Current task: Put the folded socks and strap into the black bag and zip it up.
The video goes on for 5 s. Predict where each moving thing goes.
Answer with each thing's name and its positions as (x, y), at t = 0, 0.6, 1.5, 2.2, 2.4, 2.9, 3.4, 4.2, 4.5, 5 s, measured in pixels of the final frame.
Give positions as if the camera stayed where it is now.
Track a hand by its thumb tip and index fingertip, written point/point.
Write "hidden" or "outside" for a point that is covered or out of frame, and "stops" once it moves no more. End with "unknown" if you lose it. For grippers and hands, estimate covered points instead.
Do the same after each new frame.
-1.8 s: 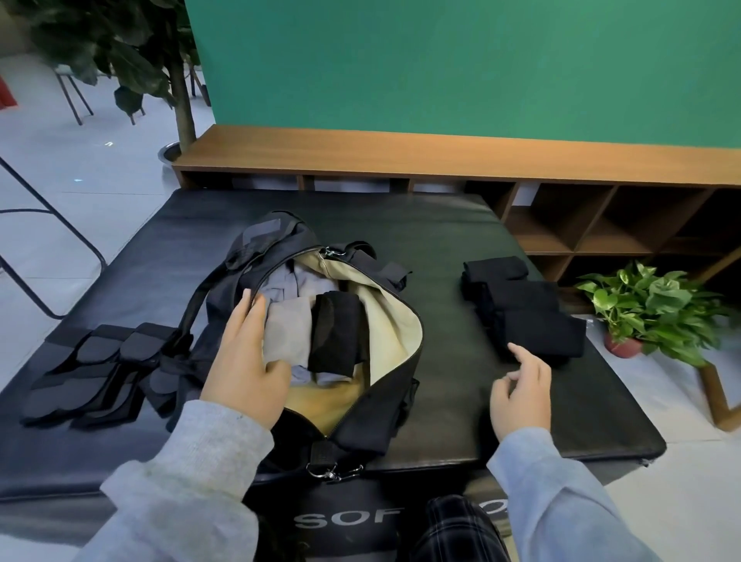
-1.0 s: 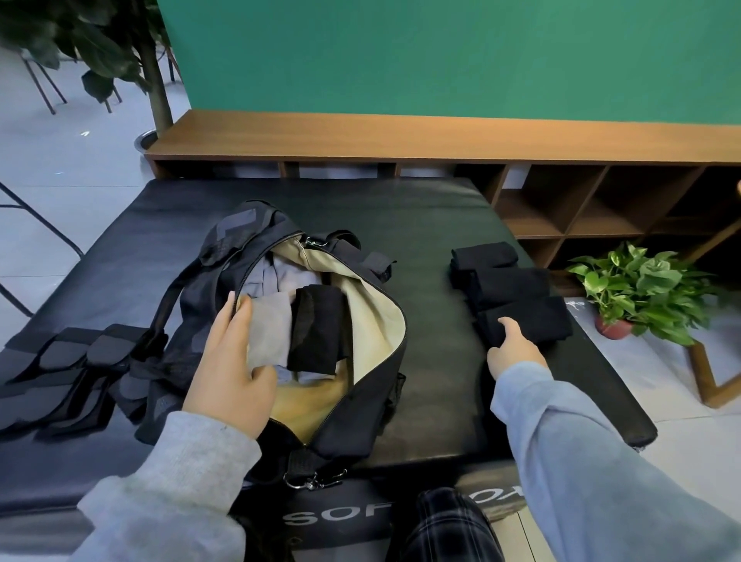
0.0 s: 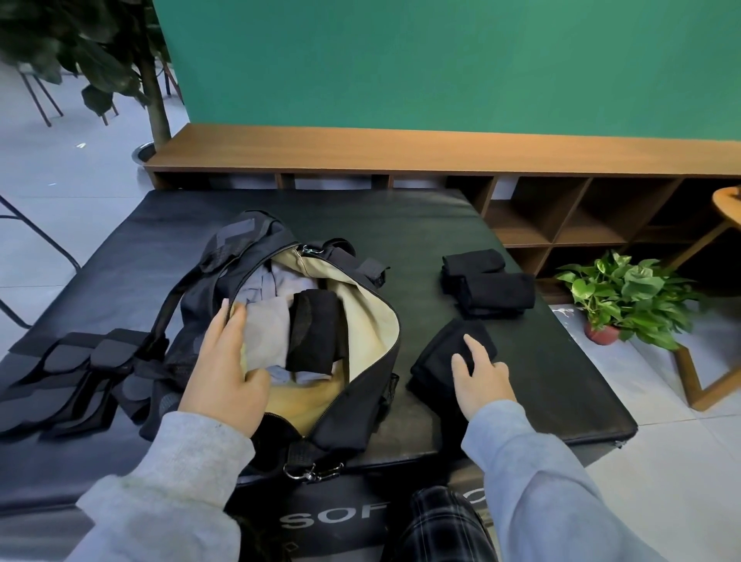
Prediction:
black duffel bag: (282, 348) (281, 347) (281, 340) (266, 327) (265, 329) (259, 329) (257, 328) (258, 331) (259, 335) (279, 336)
folded black socks: (452, 360) (435, 344) (303, 309) (321, 227) (305, 237) (267, 282) (280, 267) (283, 264) (281, 265) (290, 270)
left hand: (251, 362)/(238, 297) (241, 361)/(233, 293) (216, 285)/(233, 243) (169, 272)/(198, 218) (178, 275)/(195, 216) (181, 275)/(199, 211) (185, 276)/(202, 216) (199, 280)/(212, 221) (200, 285)/(210, 225) (242, 300)/(242, 242)
right hand: (459, 355)/(464, 333) (434, 358)/(425, 322) (306, 321)/(279, 294) (324, 239)/(317, 203) (293, 254)/(294, 218) (259, 289)/(262, 267) (285, 275)/(279, 251) (260, 287)/(279, 263) (260, 286)/(277, 268) (366, 266)/(354, 287)

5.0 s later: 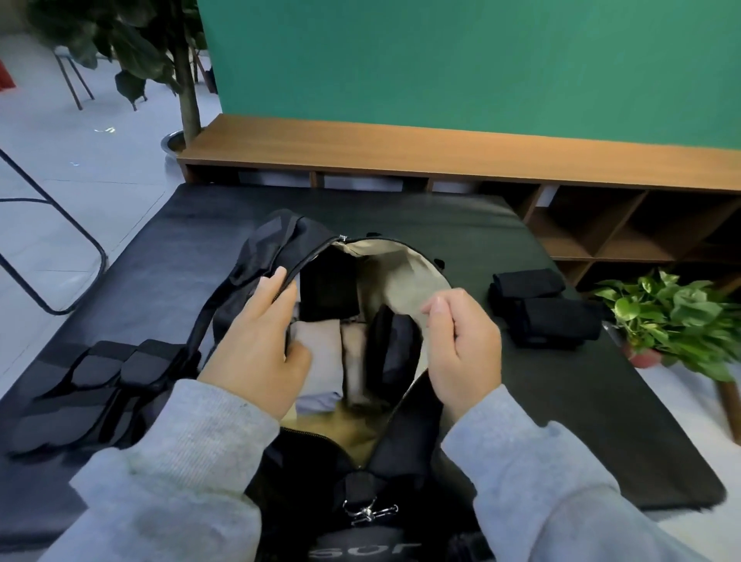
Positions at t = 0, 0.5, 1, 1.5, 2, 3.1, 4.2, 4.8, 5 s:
black duffel bag: (336, 371) (337, 361) (340, 363) (339, 367) (337, 365) (343, 360) (329, 369) (319, 367) (317, 368)
folded black socks: (557, 321) (557, 321) (560, 318) (543, 322) (546, 325) (539, 325) (367, 359) (322, 356) (321, 356)
left hand: (296, 328)/(298, 260) (326, 322)/(317, 260) (336, 321)/(327, 260) (336, 327)/(328, 267) (328, 330)/(319, 268) (333, 326)/(327, 266) (260, 383)/(266, 307) (247, 385)/(265, 293) (250, 389)/(265, 297)
right hand: (444, 300)/(423, 320) (534, 353)/(536, 321) (525, 351)/(538, 307) (522, 366)/(512, 339) (534, 353)/(530, 341) (533, 341)/(539, 307) (359, 369)/(340, 328) (314, 359)/(333, 320) (316, 361)/(335, 326)

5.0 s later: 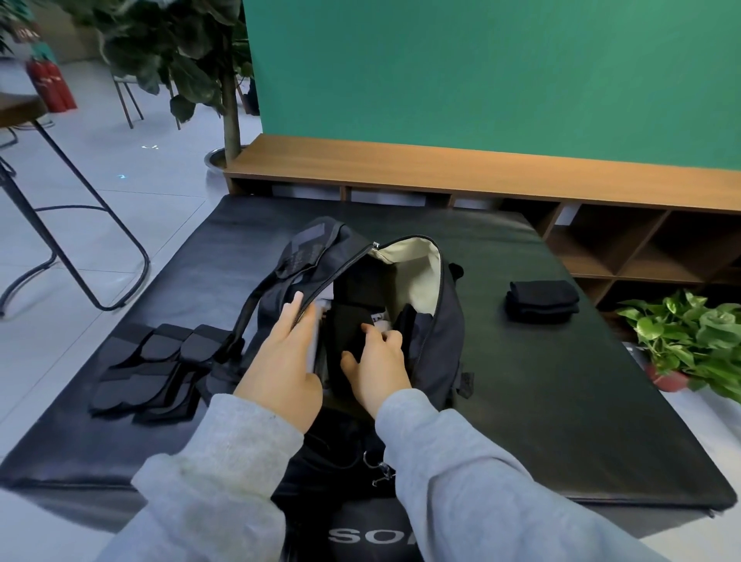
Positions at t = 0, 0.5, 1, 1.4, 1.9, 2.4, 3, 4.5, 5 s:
folded black socks: (351, 342) (348, 342) (374, 354) stops
folded black socks: (542, 299) (542, 299) (542, 299) (542, 299) (542, 299) (543, 295) (545, 294) (509, 368) (502, 365)
left hand: (294, 361)/(309, 286) (302, 358)/(320, 283) (346, 360)/(362, 294) (368, 365)/(385, 307) (367, 374)/(384, 317) (361, 381)/(387, 323) (368, 383)/(388, 325) (366, 375)/(383, 318) (340, 370)/(351, 307)
right hand: (346, 348)/(362, 319) (337, 348)/(356, 318) (483, 320)/(472, 303) (514, 339)/(527, 304) (514, 331)/(531, 285) (512, 320)/(527, 288) (509, 313)/(530, 290) (524, 390)/(497, 370) (491, 383)/(477, 374)

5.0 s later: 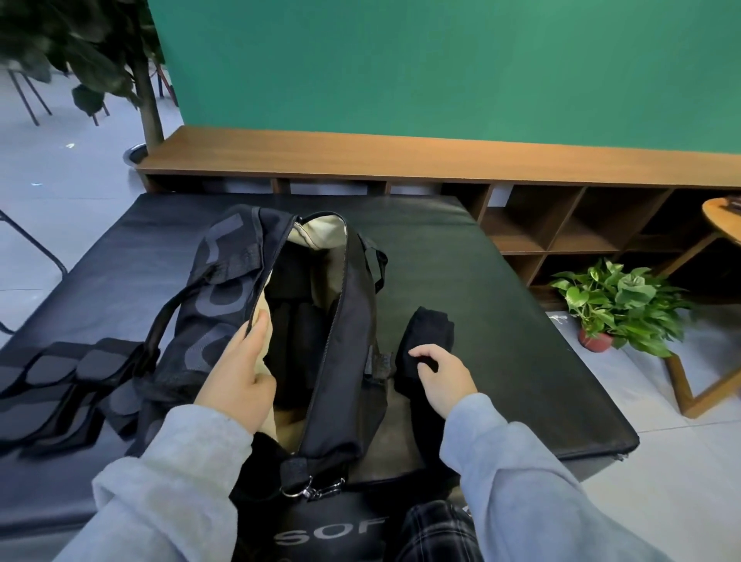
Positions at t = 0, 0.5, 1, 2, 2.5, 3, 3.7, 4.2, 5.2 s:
black duffel bag: (278, 348) (283, 349) (264, 357) (258, 349) (260, 347) (266, 352) (279, 352) (342, 371) (338, 376)
folded black socks: (426, 345) (430, 330) (306, 301) (248, 332) (253, 336) (248, 352) (248, 352) hidden hidden
left hand: (256, 370)/(264, 302) (213, 344)/(192, 288) (178, 354)/(183, 279) (200, 360)/(199, 277) (196, 370)/(206, 280) (195, 374)/(212, 287) (223, 390)/(208, 326) (269, 339)/(270, 294) (269, 359)/(275, 334)
right hand: (421, 364)/(405, 356) (425, 351)/(412, 333) (317, 330)/(291, 309) (236, 352)/(231, 321) (247, 356)/(243, 323) (316, 305)/(302, 297) (398, 274)/(389, 262) (452, 299)/(441, 296) (382, 322)/(398, 346)

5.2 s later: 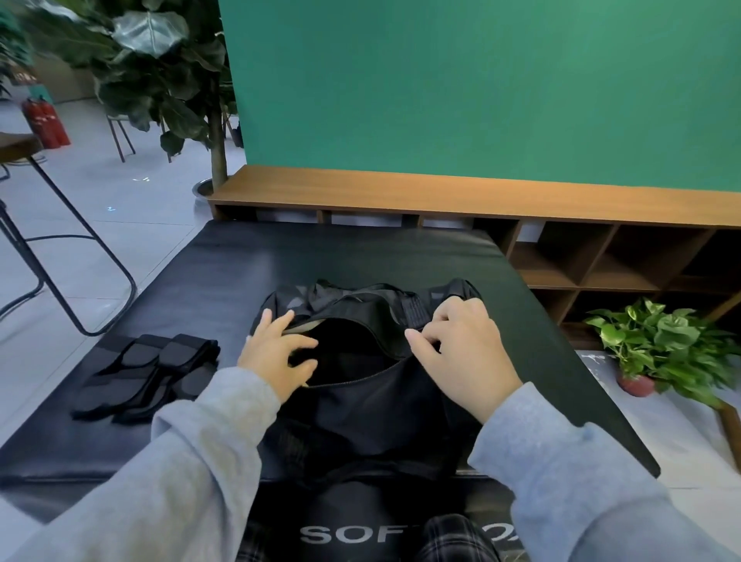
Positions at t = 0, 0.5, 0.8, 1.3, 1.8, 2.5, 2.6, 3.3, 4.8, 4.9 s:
black duffel bag: (368, 377) (374, 372) (370, 367) (382, 365) stops
folded black and grey strap: (145, 399) (145, 399) (145, 399) (145, 399) (145, 399) (145, 399) (143, 396) (151, 410) (143, 428) (137, 419)
folded black and grey strap: (193, 382) (193, 382) (193, 382) (193, 382) (193, 382) (193, 382) (189, 384) (193, 398) (182, 402) (188, 395)
left hand: (312, 357)/(318, 337) (267, 348)/(271, 287) (255, 344)/(269, 277) (238, 364)/(267, 321) (172, 414)/(178, 363) (158, 419)/(154, 376) (154, 412)/(146, 369) (175, 409)/(163, 388) (167, 435)/(153, 395) (164, 425)/(145, 386)
right hand: (408, 328)/(421, 350) (414, 358)/(420, 350) (415, 316)/(426, 261) (325, 343)/(337, 288) (223, 388)/(220, 345) (191, 424)/(177, 385) (189, 422)/(182, 381) (193, 422)/(199, 405) (188, 412)/(187, 405) (198, 399)/(194, 391)

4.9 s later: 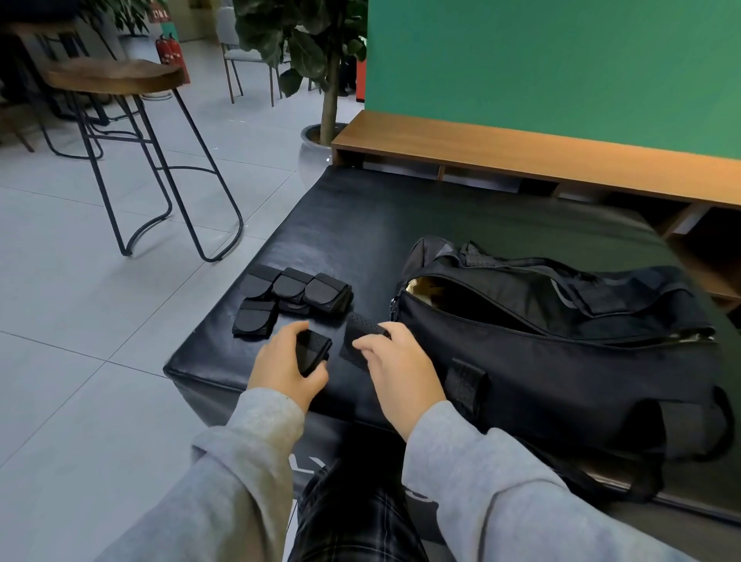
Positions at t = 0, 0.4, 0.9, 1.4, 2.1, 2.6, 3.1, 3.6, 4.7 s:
black duffel bag: (558, 350) (558, 350) (558, 350) (558, 350) (559, 347) (565, 345) (569, 339) (569, 342) (551, 347)
folded black and grey strap: (310, 351) (376, 334) (436, 334) (502, 312) (496, 332) (465, 289) hidden hidden hidden
folded black and grey strap: (364, 338) (399, 314) (443, 310) (493, 297) (487, 323) (462, 283) hidden hidden hidden
left hand: (322, 360)/(306, 320) (390, 348)/(375, 285) (446, 365)/(447, 288) (473, 318)/(454, 282) (428, 293)/(448, 228) (426, 296)/(464, 234) (433, 295)/(482, 235) (432, 297)/(475, 245) (284, 322)/(248, 287)
right hand: (364, 343)/(355, 334) (370, 328)/(380, 305) (432, 320)/(442, 274) (490, 309)/(520, 261) (498, 329)/(507, 306) (462, 286)/(478, 269) (452, 300)/(460, 281) (459, 313)/(460, 287) (406, 318)/(390, 313)

